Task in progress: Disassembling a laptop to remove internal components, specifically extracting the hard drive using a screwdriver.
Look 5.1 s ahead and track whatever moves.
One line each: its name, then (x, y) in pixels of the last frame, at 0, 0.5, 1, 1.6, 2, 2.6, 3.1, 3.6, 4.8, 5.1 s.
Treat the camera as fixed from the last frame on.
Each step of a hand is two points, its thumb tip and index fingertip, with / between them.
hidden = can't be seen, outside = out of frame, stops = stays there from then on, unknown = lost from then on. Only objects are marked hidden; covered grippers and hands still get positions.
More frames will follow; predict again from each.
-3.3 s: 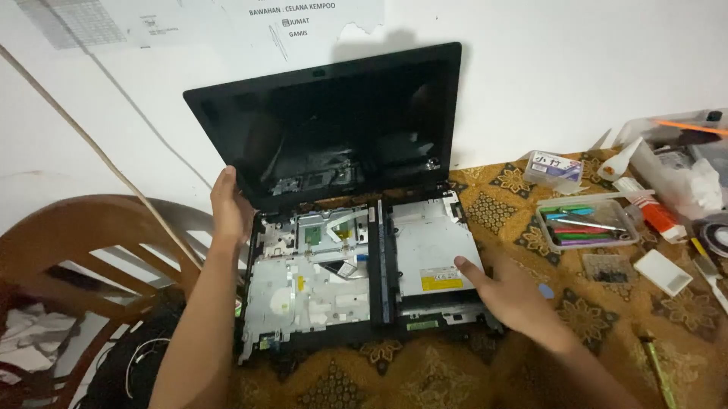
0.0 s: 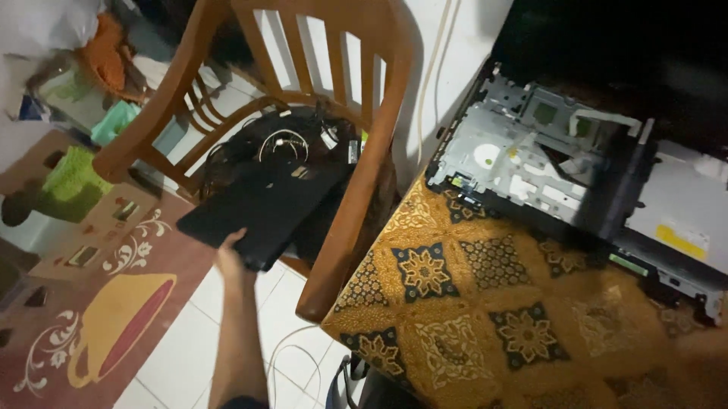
closed black laptop with worn stickers: (267, 207) (384, 284) (569, 406) outside outside outside outside outside stops
small clear tray of screws: outside outside outside outside outside outside outside outside outside (711, 159)

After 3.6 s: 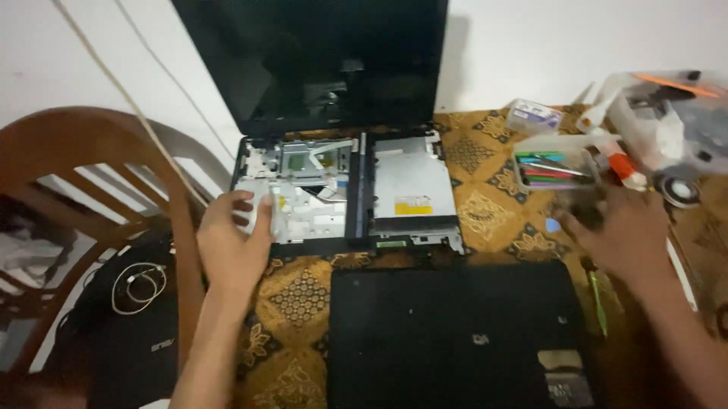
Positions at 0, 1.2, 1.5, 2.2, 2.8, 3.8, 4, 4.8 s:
green precision screwdriver: (597, 298) (597, 298) (597, 298) (601, 280) (605, 262) hidden hidden (515, 288)
small white plastic tray: (619, 213) (619, 213) (619, 213) (619, 213) (619, 213) (616, 213) (623, 214) (427, 319)
small clear tray of screws: (580, 209) (410, 147) (397, 145) stops
left hand: (268, 204)/(255, 199) (261, 209)/(253, 208) (333, 252)/(305, 223) (449, 337)/(448, 301) (525, 345)/(528, 283) (490, 299)/(501, 281) (463, 302)/(473, 277) (423, 341)/(421, 298)
right hand: (559, 216)/(592, 197) (423, 133)/(431, 131) (587, 214)/(598, 218) (622, 259)/(626, 244) (630, 251)/(629, 232) (612, 225)/(644, 201) (610, 229)/(644, 211) (521, 261)/(525, 259)

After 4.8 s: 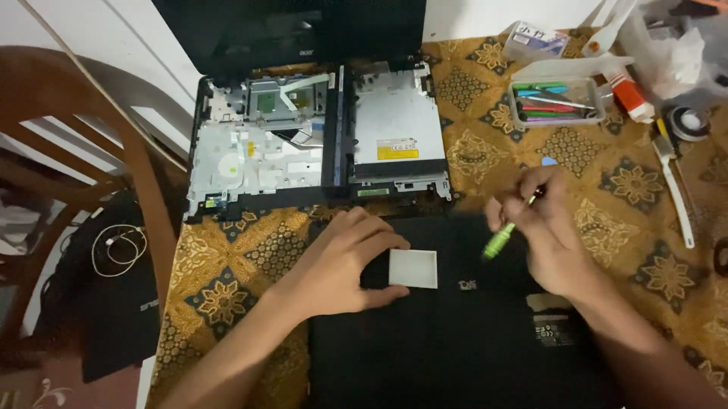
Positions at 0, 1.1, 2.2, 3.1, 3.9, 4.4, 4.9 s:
green precision screwdriver: (508, 231) (515, 252) (512, 249) (502, 258) (497, 255) (487, 257) (491, 238)
right hand: (515, 202)/(520, 199) (492, 251)/(534, 252) (485, 264)/(491, 224) (479, 277)/(493, 254) (477, 275)/(486, 236) (482, 275)/(475, 249) (482, 264)/(497, 224)

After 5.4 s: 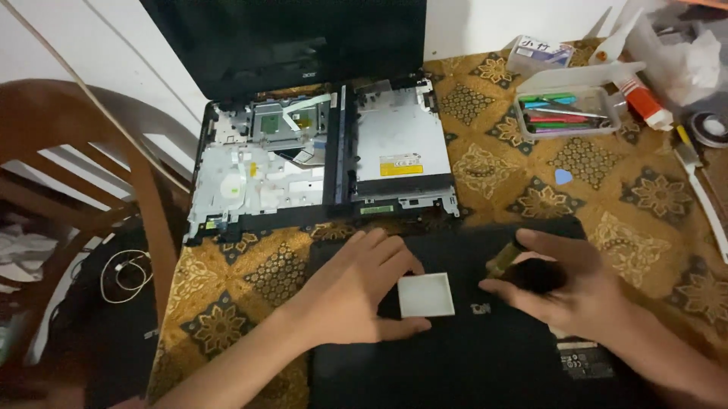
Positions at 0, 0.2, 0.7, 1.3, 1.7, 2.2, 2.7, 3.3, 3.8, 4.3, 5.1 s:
small white plastic tray: (427, 294) (427, 296) (428, 304) (427, 305) (427, 303) (426, 303) (426, 302) (426, 302) (427, 304) (428, 303) (449, 307)
left hand: (428, 326)/(419, 276) (426, 325)/(424, 270) (425, 331)/(423, 282) (426, 331)/(421, 284) (424, 331)/(421, 281) (426, 329)/(420, 282) (423, 329)/(420, 279) (424, 330)/(420, 281) (425, 336)/(421, 281) (418, 331)/(425, 279) (427, 330)/(434, 282)
right hand: (497, 287)/(522, 219) (501, 288)/(517, 228) (499, 289)/(519, 235) (503, 288)/(513, 237) (506, 287)/(515, 229) (497, 295)/(514, 237) (502, 287)/(513, 232) (498, 286)/(514, 230) (495, 292)/(511, 231) (501, 287)/(512, 222) (496, 286)/(530, 214)

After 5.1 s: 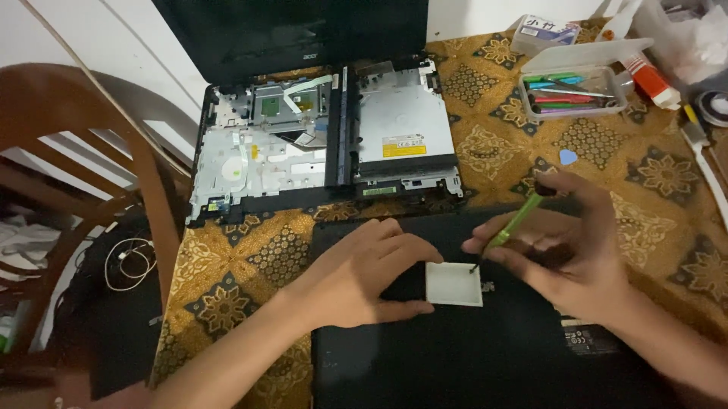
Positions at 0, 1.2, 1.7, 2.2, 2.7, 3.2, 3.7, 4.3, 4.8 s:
green precision screwdriver: (512, 225) (605, 172) (641, 213) (638, 230) (627, 236) (639, 236) (654, 217) hidden hidden
small white plastic tray: (454, 284) (460, 290) (465, 268) (486, 260) stops
left hand: (432, 306)/(439, 259) (455, 329)/(452, 298) (456, 287)/(467, 252) (475, 283)/(491, 243) (473, 282)/(487, 239) stops
right hand: (502, 261)/(538, 186) (563, 203)/(627, 135) (606, 237)/(681, 171) (596, 254)/(653, 190) (599, 246)/(637, 251) (597, 248)/(662, 190) (639, 225)/(664, 205) (695, 205)/(652, 239) (694, 220)/(654, 255)

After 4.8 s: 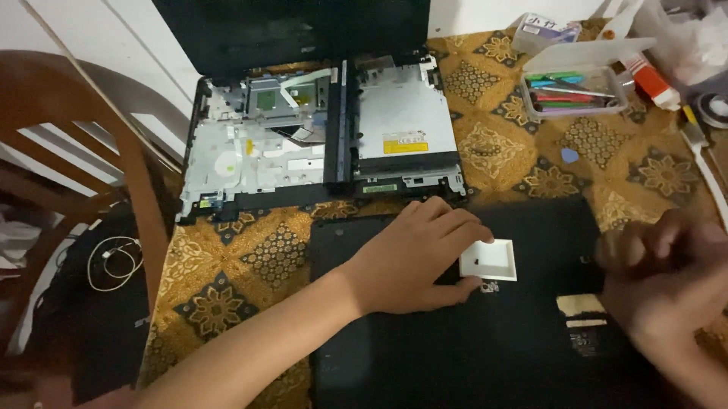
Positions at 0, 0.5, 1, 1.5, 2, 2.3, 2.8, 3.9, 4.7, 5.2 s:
right hand: (713, 223)/(666, 258) (637, 244)/(672, 261) (628, 274)/(669, 263) (630, 276)/(657, 285) (606, 288)/(646, 286) (637, 276)/(663, 281) (668, 221)/(643, 243) (615, 252)/(669, 231) (605, 263)/(670, 211) (606, 267)/(684, 212)

